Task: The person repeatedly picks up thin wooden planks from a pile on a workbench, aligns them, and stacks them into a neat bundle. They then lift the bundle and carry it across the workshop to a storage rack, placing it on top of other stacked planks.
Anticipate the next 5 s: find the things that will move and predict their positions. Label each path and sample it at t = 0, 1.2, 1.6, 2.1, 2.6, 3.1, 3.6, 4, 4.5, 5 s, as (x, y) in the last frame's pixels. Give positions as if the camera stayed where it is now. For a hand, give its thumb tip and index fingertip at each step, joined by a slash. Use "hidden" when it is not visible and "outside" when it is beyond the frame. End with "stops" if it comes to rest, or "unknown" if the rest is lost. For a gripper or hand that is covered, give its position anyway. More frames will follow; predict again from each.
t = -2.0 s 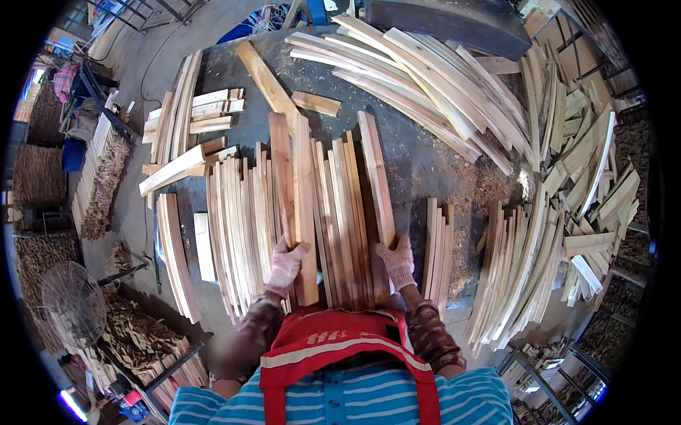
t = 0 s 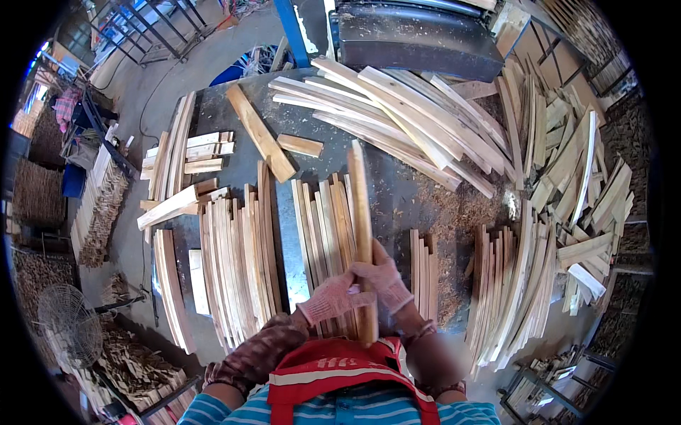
pale wooden plank: (362, 236) (388, 235) (392, 248) (392, 248) (388, 244) (389, 244) (389, 244) (389, 244) (396, 245) (394, 231)
pair of light wooden slats: hidden (323, 253) (323, 240) (366, 246) (297, 221) (290, 269) (324, 269) (349, 276) stops
left hand: (362, 292)/(354, 274) (318, 193)/(311, 178) (298, 238)/(273, 206) (358, 309)/(337, 271) (313, 284)/(297, 254) (288, 299)/(309, 287) (314, 291)/(303, 275) (328, 299)/(315, 275) (347, 289)/(312, 262) (342, 283)/(316, 252)
right hand: (352, 267)/(362, 239) (378, 277)/(406, 251) (319, 281)/(325, 253) (367, 265)/(338, 248) (368, 251)/(368, 238) (366, 285)/(374, 272) (344, 305)/(368, 287) (358, 320)/(375, 307) (372, 310)/(385, 296) (383, 297)/(400, 272)

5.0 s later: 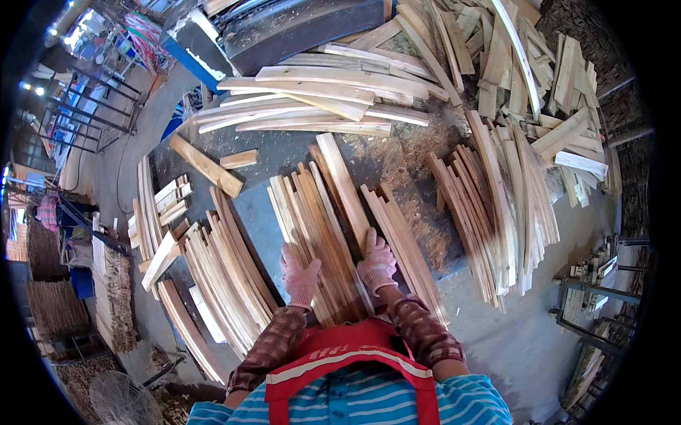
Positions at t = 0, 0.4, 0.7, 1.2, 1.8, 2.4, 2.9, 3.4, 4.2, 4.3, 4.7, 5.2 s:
pale wooden plank: (345, 197) (358, 217) (374, 222) (439, 212) (424, 213) (429, 210) (459, 200) (461, 204) (461, 204) hidden hidden hidden
dark brown plank: (330, 189) (344, 223) (356, 223) (385, 257) (384, 257) (395, 245) (395, 245) (395, 245) (448, 208) (447, 206) (445, 203) (454, 208)
tan plank with knots: hidden hidden hidden hidden hidden hidden hidden hidden (297, 90) (297, 90) (293, 92) (281, 106)
left hand: (318, 263)/(284, 244) (351, 238)/(347, 227) (355, 244)/(357, 230) (381, 249)/(376, 254) (384, 243)/(371, 249) (391, 245)/(381, 248) (392, 244)/(386, 250) (393, 242)/(387, 246) (376, 230)/(356, 222) (365, 211)/(345, 205) (338, 99)/(335, 110) (313, 126)/(313, 130)
right hand: (366, 262)/(372, 233) (366, 270)/(355, 254) (358, 269)/(356, 258) (450, 277)/(463, 254) (435, 288)/(451, 267) (438, 251)/(450, 230) (475, 242)/(481, 225) (417, 247)/(428, 234) (439, 255)/(445, 240) (446, 256)/(450, 240) (447, 248)/(448, 231) (463, 229)/(469, 207)

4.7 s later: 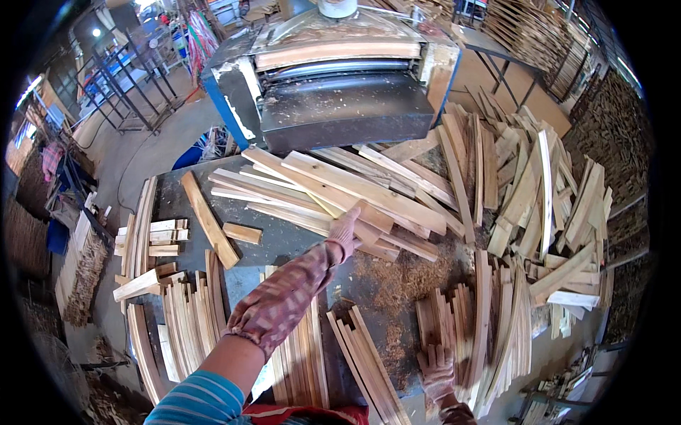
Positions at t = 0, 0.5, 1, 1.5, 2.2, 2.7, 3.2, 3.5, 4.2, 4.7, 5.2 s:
tan plank with knots: (317, 189) (301, 206) (287, 231) (366, 272) (317, 257) (363, 305) (380, 320) (394, 325) (388, 365) stops
cream wooden plank: hidden hidden (314, 213) (314, 213) (314, 213) (314, 213) (314, 213) (314, 213) (323, 219) (331, 229) (315, 300)
wide beige plank: (367, 189) (367, 189) (367, 189) (367, 189) (367, 189) (367, 189) (367, 189) (367, 189) (367, 189) (370, 199) (382, 244)
left hand: (358, 211)/(352, 216) (326, 236)/(325, 236) (306, 279)/(309, 275) (335, 289)/(336, 287) (329, 304)/(330, 290) (360, 335)/(369, 333) (362, 323)/(380, 331) (379, 335)/(387, 331) (284, 222)/(295, 196) (285, 255)/(290, 219) (299, 310)/(303, 312)
right hand: (417, 370)/(423, 356) (438, 359)/(450, 340) (315, 288)/(325, 267) (395, 322)/(364, 317) (323, 342)/(330, 320) (378, 333)/(380, 319) (383, 325)/(392, 307) (381, 318)/(417, 297) (390, 357)/(391, 352) (409, 217)/(412, 199) (389, 313)/(401, 308)

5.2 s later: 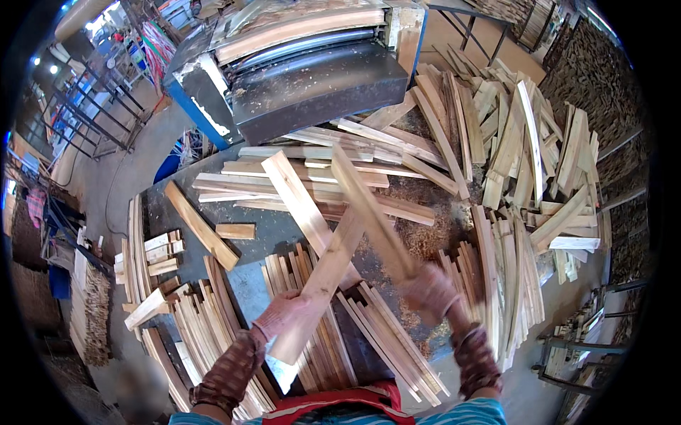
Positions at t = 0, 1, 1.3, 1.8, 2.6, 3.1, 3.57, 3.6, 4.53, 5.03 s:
cream wooden plank: (319, 285) (332, 295) (313, 295) (181, 343) (179, 366) (168, 364) (169, 391) (169, 391) (169, 391) (162, 371)
wide beige plank: (375, 216) (355, 325) (327, 320) (186, 343) (181, 363) (171, 362) (168, 389) (168, 389) (168, 389) (160, 371)
wide pinkish plank: (309, 218) (309, 218) (309, 218) (309, 218) (309, 218) (303, 218) (267, 239) (258, 245) (173, 371) (176, 370)
left hand: (306, 298)/(310, 299) (334, 325)/(341, 314) (330, 319)/(341, 305) (231, 371)/(216, 348) (198, 402)/(183, 401) (184, 374)/(168, 368) (278, 301)/(258, 280) (274, 298)/(257, 275) (193, 384)/(187, 383) (202, 386)/(183, 381)
right hand: (395, 283)/(405, 275) (389, 341)/(387, 322) (354, 348)/(354, 337) (341, 353)/(338, 337) (347, 354)/(348, 341) (342, 274)/(356, 248) (338, 252)/(336, 243) (331, 263)/(330, 254) (337, 332)/(342, 319) (339, 334)/(344, 322)

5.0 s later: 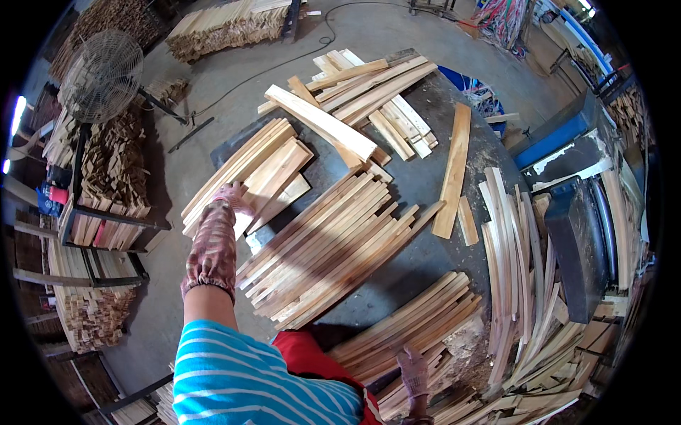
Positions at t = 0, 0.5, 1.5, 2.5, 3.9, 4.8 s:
cream wooden plank: (270, 188) (270, 192) (264, 199) (268, 204) (275, 207) (275, 207)
wide beige plank: (268, 185) (268, 189) (261, 195) (265, 200) (272, 203) (272, 203)
wide pinkish plank: (261, 183) (262, 187) (257, 192) (258, 194) (269, 200) (269, 200)
golden wooden plank: hidden hidden hidden (522, 268) (510, 253) (457, 275)
left hand: (251, 214)/(240, 183) (260, 215)/(244, 193) (266, 216)/(248, 204) (258, 196)/(257, 189) (466, 273)/(465, 273) (454, 300)/(451, 301)
right hand: (399, 354)/(405, 348) (399, 356)/(404, 349) (388, 366)/(396, 359) (394, 358)/(397, 350) (511, 312)/(523, 309) (482, 307)/(506, 300)

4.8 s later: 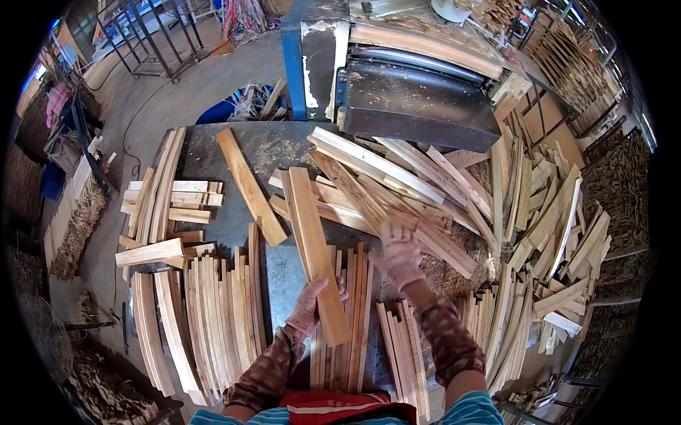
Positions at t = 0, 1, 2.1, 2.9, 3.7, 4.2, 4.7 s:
light brown slat: (298, 239) (266, 276) (392, 349) (393, 331) (360, 330) stops
golden wooden plank: (317, 255) (283, 244) (269, 236) stops
brown grained plank: (360, 200) (335, 280) (415, 402) (415, 402) (415, 402) (415, 402) (418, 380)
left hand: (324, 278)/(334, 277) (281, 281)/(287, 274) (357, 367)/(353, 333) (324, 326)/(301, 309) (308, 319)/(288, 307) (306, 323)/(285, 310) (402, 331)/(395, 329)
right hand: (369, 249)/(382, 222) (348, 320)/(372, 290) (353, 325)/(375, 299) (362, 333)/(375, 314) (357, 352)/(378, 337) (392, 338)/(398, 319) (398, 351)/(434, 334)

